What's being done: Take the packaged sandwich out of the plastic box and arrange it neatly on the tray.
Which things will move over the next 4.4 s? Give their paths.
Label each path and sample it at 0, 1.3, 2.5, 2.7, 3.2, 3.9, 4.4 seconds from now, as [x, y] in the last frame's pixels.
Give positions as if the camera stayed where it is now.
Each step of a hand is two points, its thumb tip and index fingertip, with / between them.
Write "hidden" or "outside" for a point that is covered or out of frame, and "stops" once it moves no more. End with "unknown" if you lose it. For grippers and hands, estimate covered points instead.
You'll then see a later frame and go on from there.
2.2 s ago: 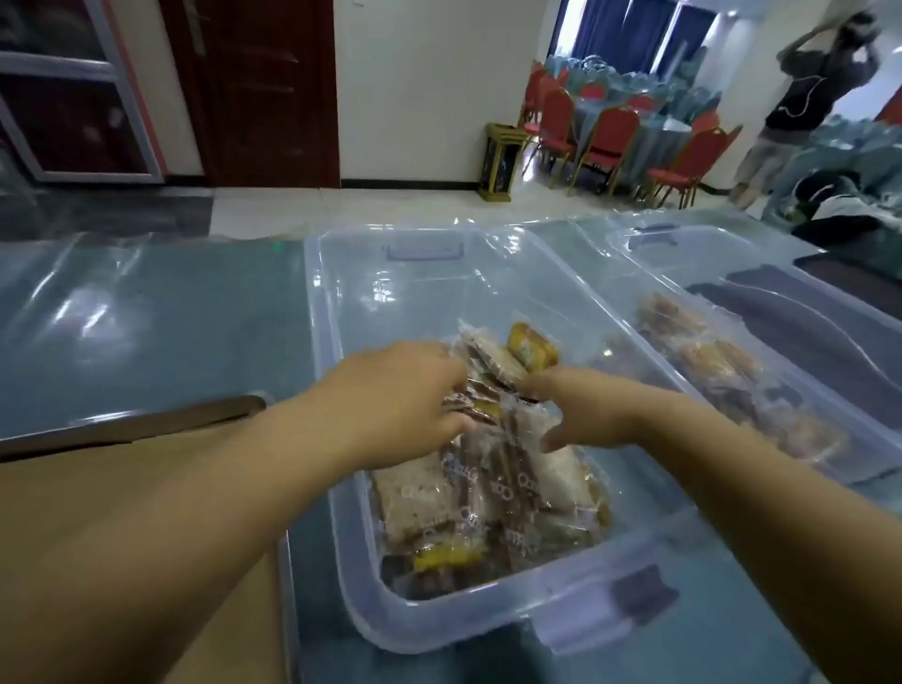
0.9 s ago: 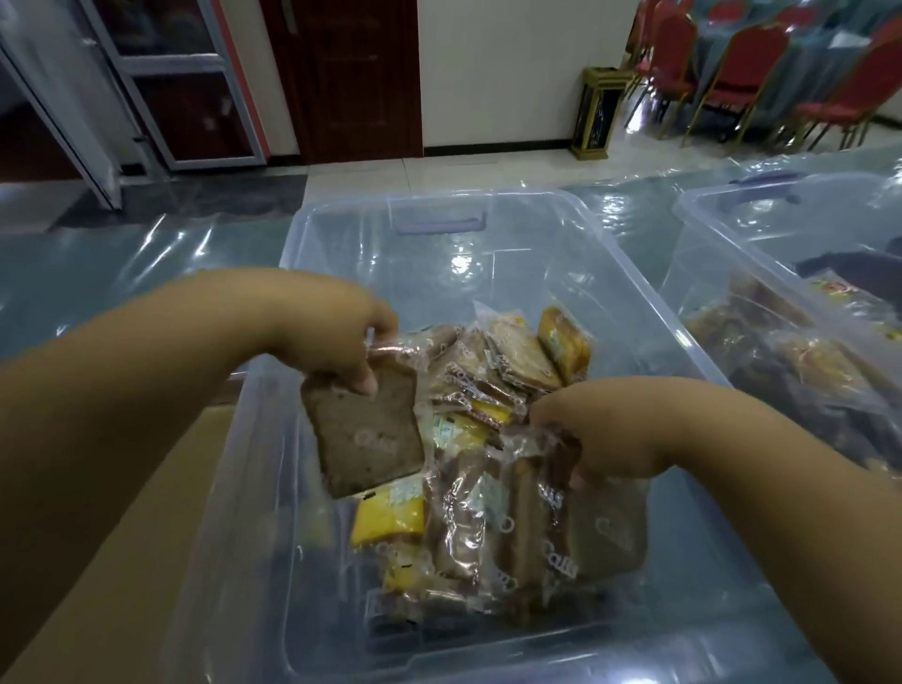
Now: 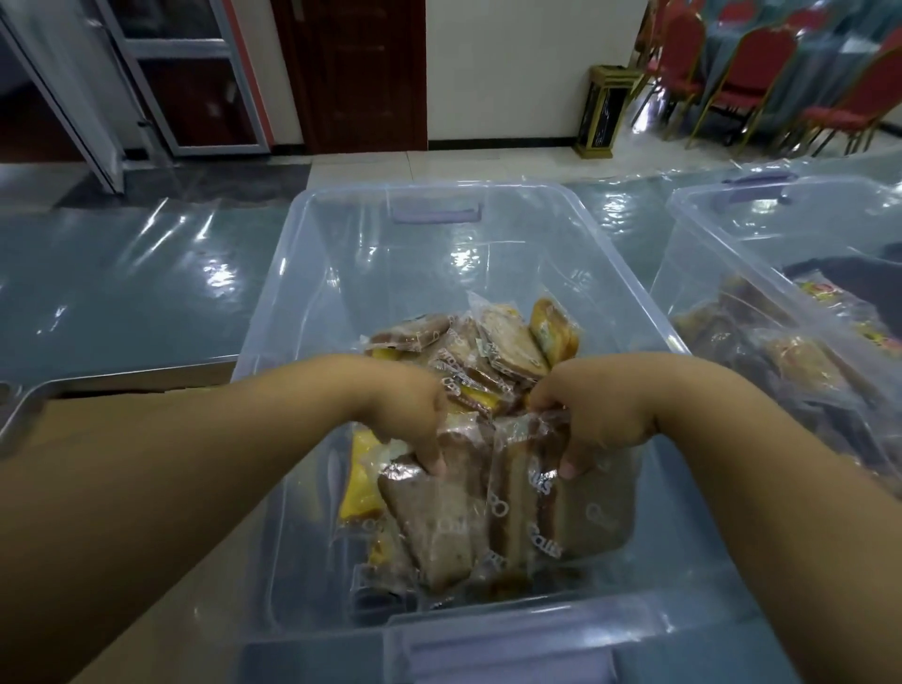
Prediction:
bunch of wrapped brown sandwiches: [437, 511] outside [156, 422] [165, 399] [171, 410] stops
bunch of wrapped brown sandwiches: [567, 494] outside [196, 418] [210, 395] [226, 394] stops
left hand: [448, 471]/[434, 442] outside [176, 488]/[175, 425] [187, 448]/[187, 398] [149, 489]/[152, 435] outside [403, 427]/[385, 393]
right hand: [551, 475]/[530, 435] outside/[33, 376] [208, 461]/[227, 408] [234, 432]/[246, 389] [212, 449]/[238, 403] outside [503, 433]/[517, 368]

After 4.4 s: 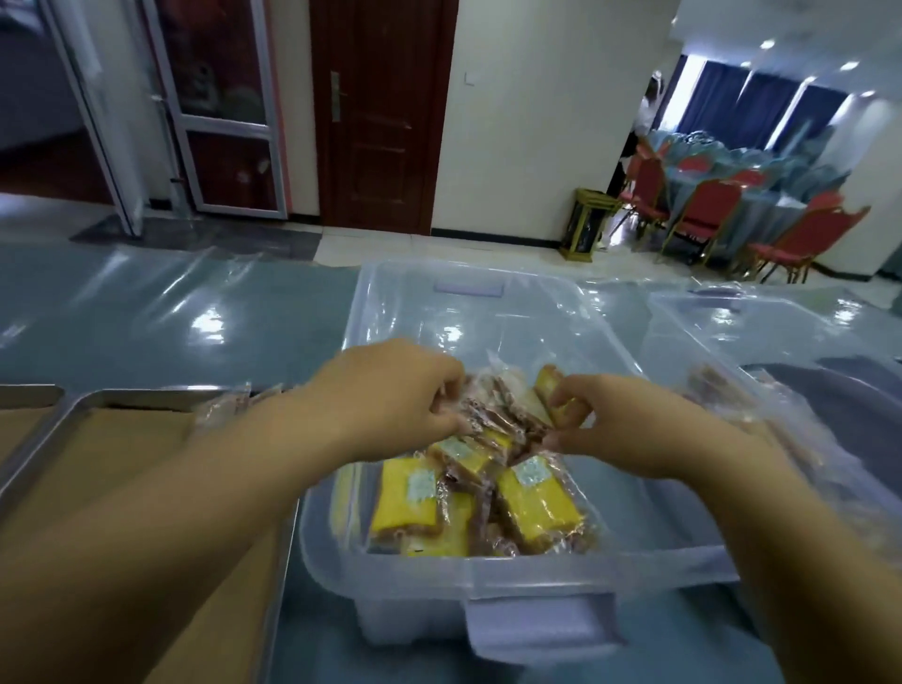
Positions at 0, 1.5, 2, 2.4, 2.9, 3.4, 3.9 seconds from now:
bunch of wrapped brown sandwiches: hidden [446, 382] [442, 334] [329, 261] [46, 428] [97, 420] [167, 429]
bunch of wrapped brown sandwiches: [505, 402] [511, 375] [537, 343] [476, 278] [147, 387] [159, 408] [206, 417]
left hand: [474, 423]/[458, 401] [451, 427]/[468, 394] [457, 295]/[451, 298] [300, 218]/[304, 208] outside [53, 410]/[60, 383] [129, 464]/[142, 418]
right hand: [536, 443]/[543, 401] [516, 375]/[510, 371] [536, 310]/[539, 303] [468, 234]/[488, 215] [116, 333]/[147, 317] [136, 397]/[167, 376] [178, 460]/[180, 422]

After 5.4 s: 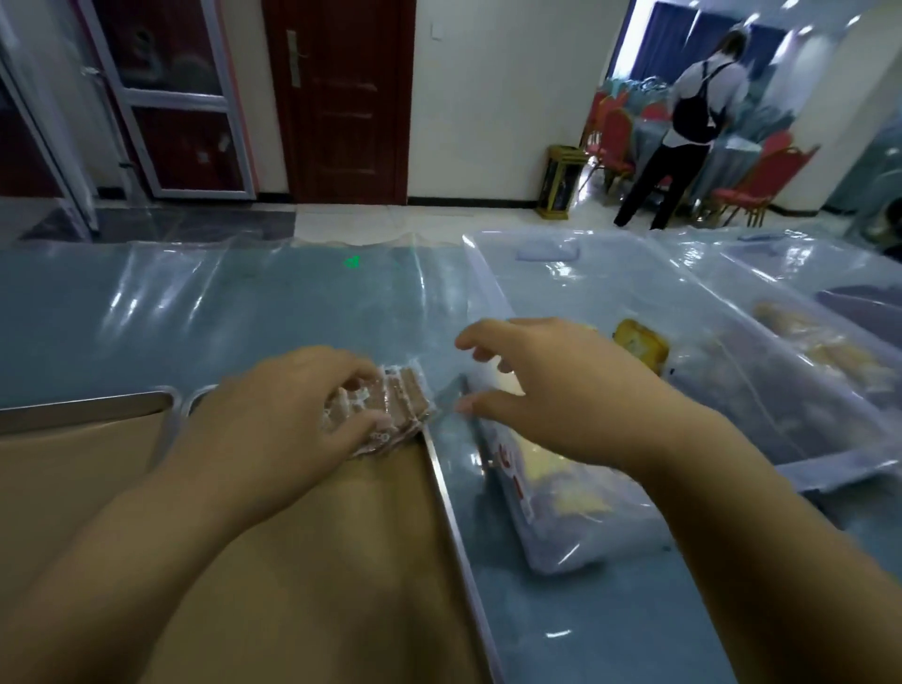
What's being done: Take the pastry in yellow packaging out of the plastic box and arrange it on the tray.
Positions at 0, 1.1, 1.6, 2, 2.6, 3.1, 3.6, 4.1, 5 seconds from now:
bunch of yellow wrapped pastries: hidden [620, 368] [609, 375] [607, 390] [622, 361] [629, 297] [638, 240] [89, 675] outside
bunch of yellow wrapped pastries: [663, 433] [663, 433] [665, 438] [675, 378] [649, 375] [652, 342] [667, 265] [363, 507] [94, 468]
left hand: [392, 417]/[383, 380] [611, 364]/[578, 362] [602, 393]/[567, 363] [587, 403]/[558, 370] [591, 374]/[578, 362] [588, 312]/[574, 302] [587, 283]/[548, 265] [120, 672]/[46, 678] outside
right hand: [449, 392]/[441, 328] [661, 406]/[654, 390] [662, 415]/[642, 401] [677, 344]/[659, 334] [640, 340]/[627, 326] [654, 317]/[649, 299] [673, 254]/[692, 226] [371, 465]/[400, 438] [89, 441]/[116, 428]

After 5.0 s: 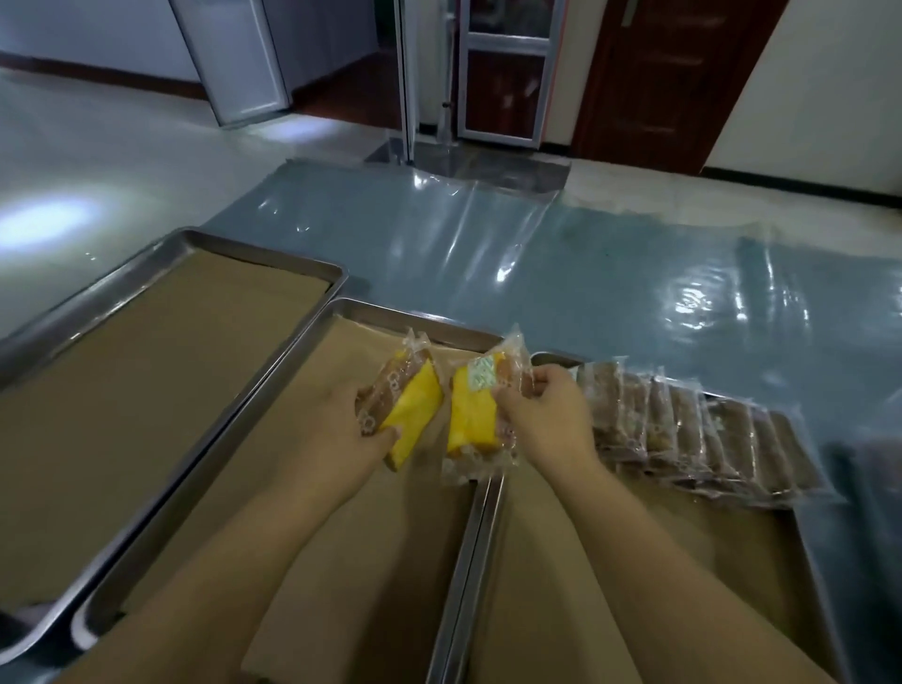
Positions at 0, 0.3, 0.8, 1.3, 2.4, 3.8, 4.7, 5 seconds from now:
bunch of yellow wrapped pastries: [404, 402] [432, 357] [449, 380] [445, 355] [418, 362] stops
bunch of yellow wrapped pastries: [483, 405] [472, 375] [490, 385] [499, 374] [485, 362] stops
left hand: [400, 426]/[379, 391] [423, 374]/[406, 349] [437, 424]/[445, 365] [460, 398]/[452, 346] outside outside outside outside
right hand: [496, 383]/[515, 379] [469, 363]/[489, 366] [450, 426]/[496, 357] [484, 397]/[521, 360] outside outside outside outside

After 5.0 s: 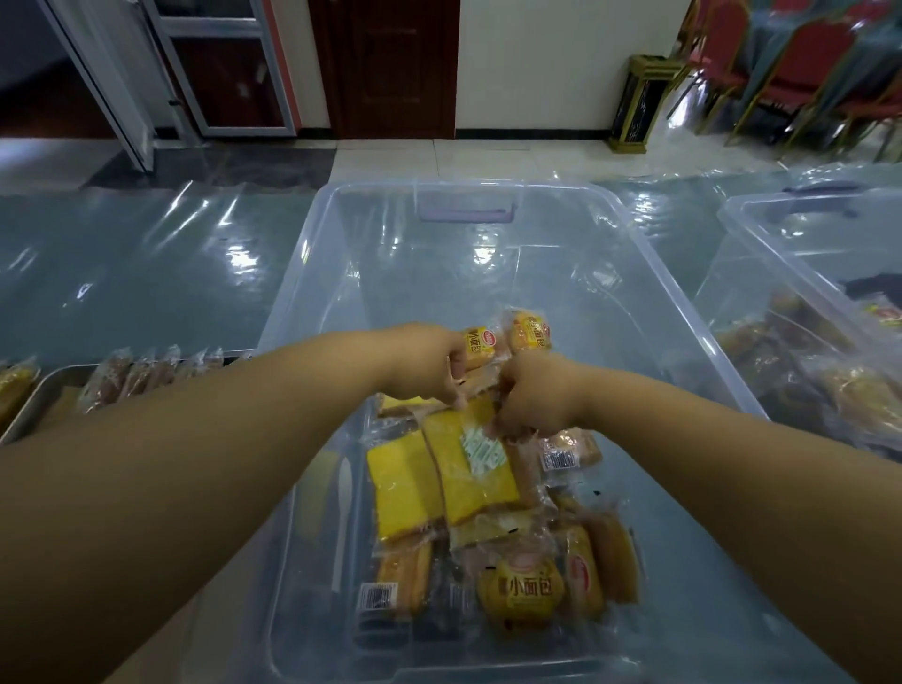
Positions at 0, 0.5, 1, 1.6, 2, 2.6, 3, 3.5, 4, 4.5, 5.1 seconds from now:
bunch of yellow wrapped pastries: [404, 403] [418, 384] [412, 389] [409, 478] [403, 503] [418, 432] [363, 290] hidden outside outside outside
bunch of yellow wrapped pastries: [474, 460] [541, 370] [535, 372] [532, 382] [517, 381] [524, 364] [536, 240] hidden outside outside outside
left hand: [465, 406]/[460, 376] [423, 363]/[428, 334] [429, 370]/[426, 336] [424, 456]/[443, 412] [416, 480]/[452, 400] [424, 413]/[428, 366] [356, 287]/[326, 241] unknown
right hand: [482, 435]/[507, 424] [552, 332]/[566, 328] [553, 326]/[544, 293] [551, 334]/[540, 309] [529, 343]/[518, 314] [531, 326]/[526, 295] [553, 204]/[566, 111] unknown

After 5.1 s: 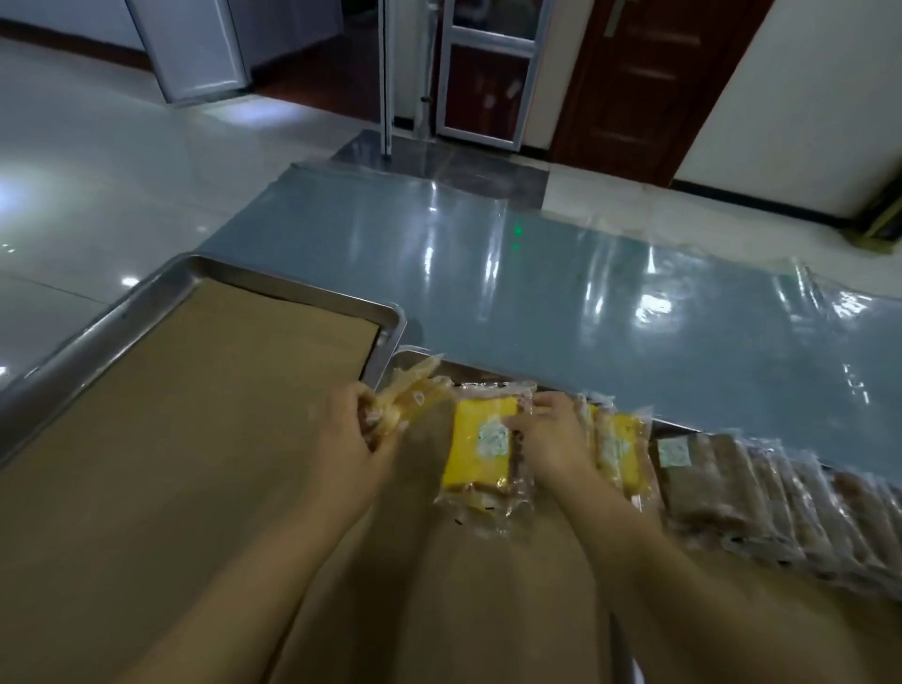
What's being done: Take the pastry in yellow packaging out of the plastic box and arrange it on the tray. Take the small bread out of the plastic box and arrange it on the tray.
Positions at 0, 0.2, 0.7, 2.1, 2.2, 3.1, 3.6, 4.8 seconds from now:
bunch of yellow wrapped pastries: [406, 395] [426, 390] [435, 409] [457, 454] [457, 454] hidden hidden hidden
bunch of yellow wrapped pastries: [483, 446] [471, 424] [491, 426] [517, 470] [517, 470] hidden hidden hidden
left hand: [404, 425]/[378, 398] [425, 421]/[408, 396] [435, 482]/[437, 420] outside/[643, 671] outside outside outside outside
right hand: [507, 416]/[525, 398] [491, 392]/[517, 375] [479, 448]/[503, 401] outside outside outside outside outside

